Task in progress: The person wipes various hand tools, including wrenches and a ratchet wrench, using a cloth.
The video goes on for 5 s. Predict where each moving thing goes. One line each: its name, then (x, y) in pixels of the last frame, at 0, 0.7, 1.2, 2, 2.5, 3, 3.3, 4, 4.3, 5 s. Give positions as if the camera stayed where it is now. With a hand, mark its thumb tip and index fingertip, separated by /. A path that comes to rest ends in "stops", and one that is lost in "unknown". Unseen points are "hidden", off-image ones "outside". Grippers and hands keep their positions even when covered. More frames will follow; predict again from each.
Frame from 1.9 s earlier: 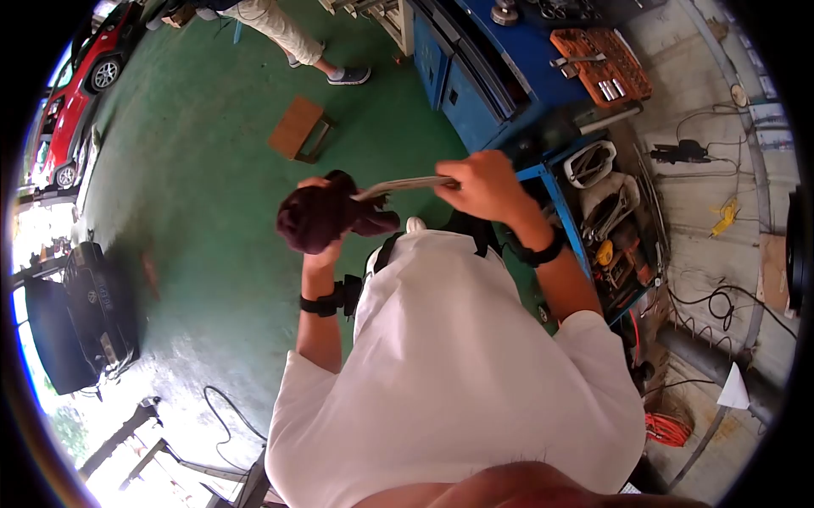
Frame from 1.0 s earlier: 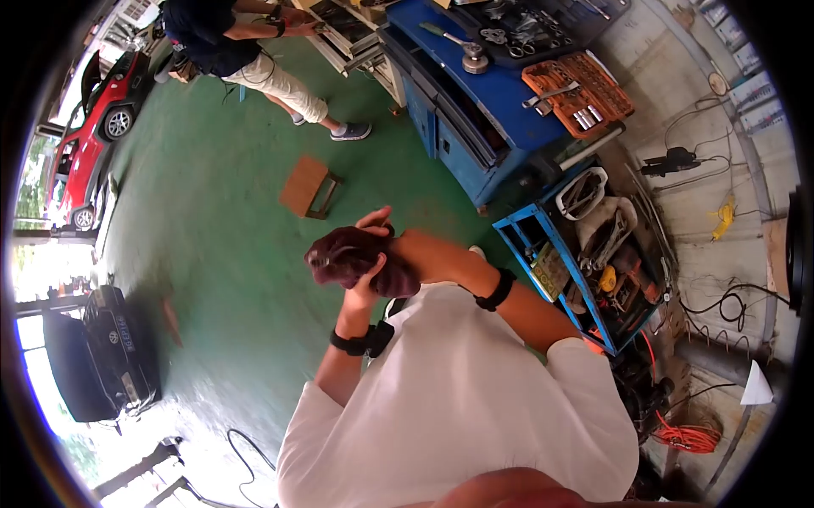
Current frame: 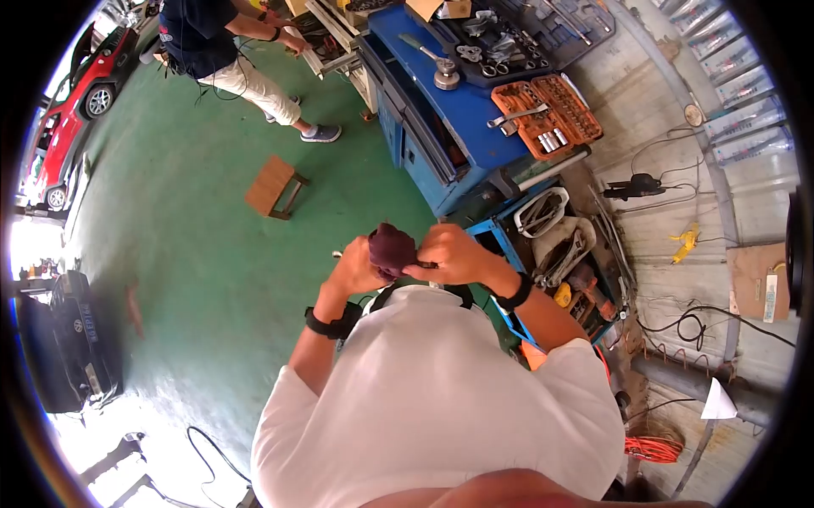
maroon cloth: (392, 250) (397, 265) (433, 262) (444, 257) (431, 224) (423, 226) (417, 226) (427, 220) (428, 226) (415, 250)
long silver offset ring wrench: (397, 262) (453, 257) (471, 261) hidden hidden (466, 219) (449, 219) (406, 227) (420, 235) (451, 254)
left hand: (402, 275)/(404, 253) (409, 273)/(406, 254) (450, 271)/(446, 217) (457, 266)/(463, 231) (448, 239)/(444, 204) (433, 225)/(415, 203) (418, 207)/(413, 213) (426, 247)/(415, 203) (419, 231)/(401, 179) (407, 256)/(418, 235)
right hand: (410, 277)/(438, 269) (477, 256)/(498, 276) (452, 258)/(463, 271) (461, 259)/(476, 274) (451, 249)/(457, 258) (482, 213)/(482, 240) (459, 219)/(473, 235) (448, 231)/(455, 240) (449, 238)/(455, 244) (460, 267)/(474, 267)

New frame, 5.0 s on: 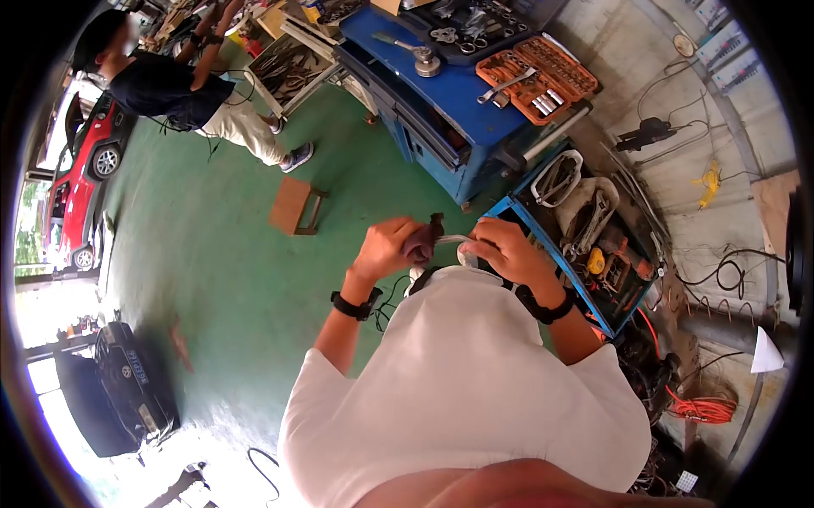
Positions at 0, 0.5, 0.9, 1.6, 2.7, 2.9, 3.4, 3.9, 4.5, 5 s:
maroon cloth: (422, 241) (444, 237) (427, 220) (488, 193) (440, 84) (437, 73) (471, 64) (469, 69) (446, 52) (437, 67)
long silver offset ring wrench: (453, 239) (471, 229) (488, 221) (525, 186) (494, 71) (488, 64) (523, 45) (470, 62) (463, 78) (469, 81)
left hand: (417, 248)/(421, 225) (451, 251)/(453, 228) (431, 224)/(433, 216) (509, 210)/(507, 185) (449, 88)/(454, 74) (451, 79)/(452, 65) (470, 69)/(476, 57) (461, 80)/(470, 67) (447, 38)/(448, 40) (430, 40)/(439, 47)
right hand: (464, 250)/(480, 247) (447, 248)/(465, 244) (511, 206)/(524, 217) (524, 190)/(535, 193) (539, 51)/(522, 63) (508, 53)/(509, 56) (511, 41)/(507, 41) (471, 76)/(476, 77) (463, 85)/(469, 94) (488, 91)/(492, 112)

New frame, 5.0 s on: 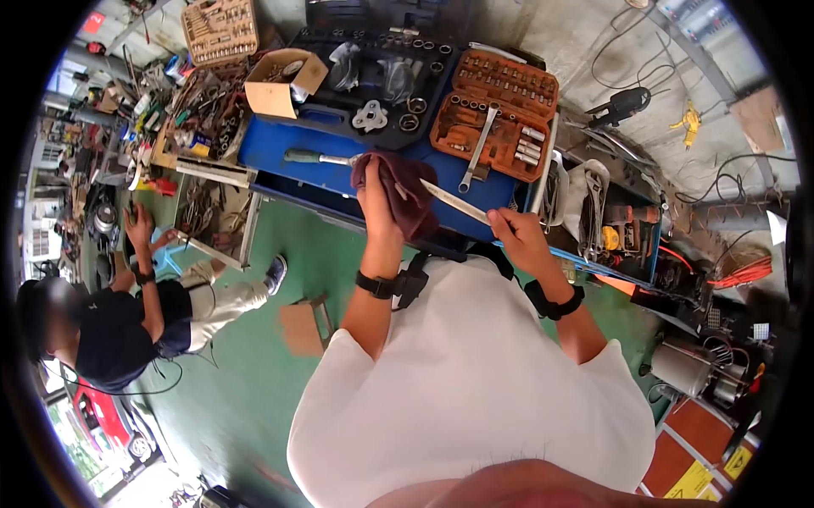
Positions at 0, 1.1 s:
maroon cloth: (402, 190) (421, 229)
long silver offset ring wrench: (458, 203) (473, 150)
left hand: (371, 158)/(386, 157) (427, 204)/(427, 205)
right hand: (490, 213)/(501, 231) (462, 161)/(457, 170)

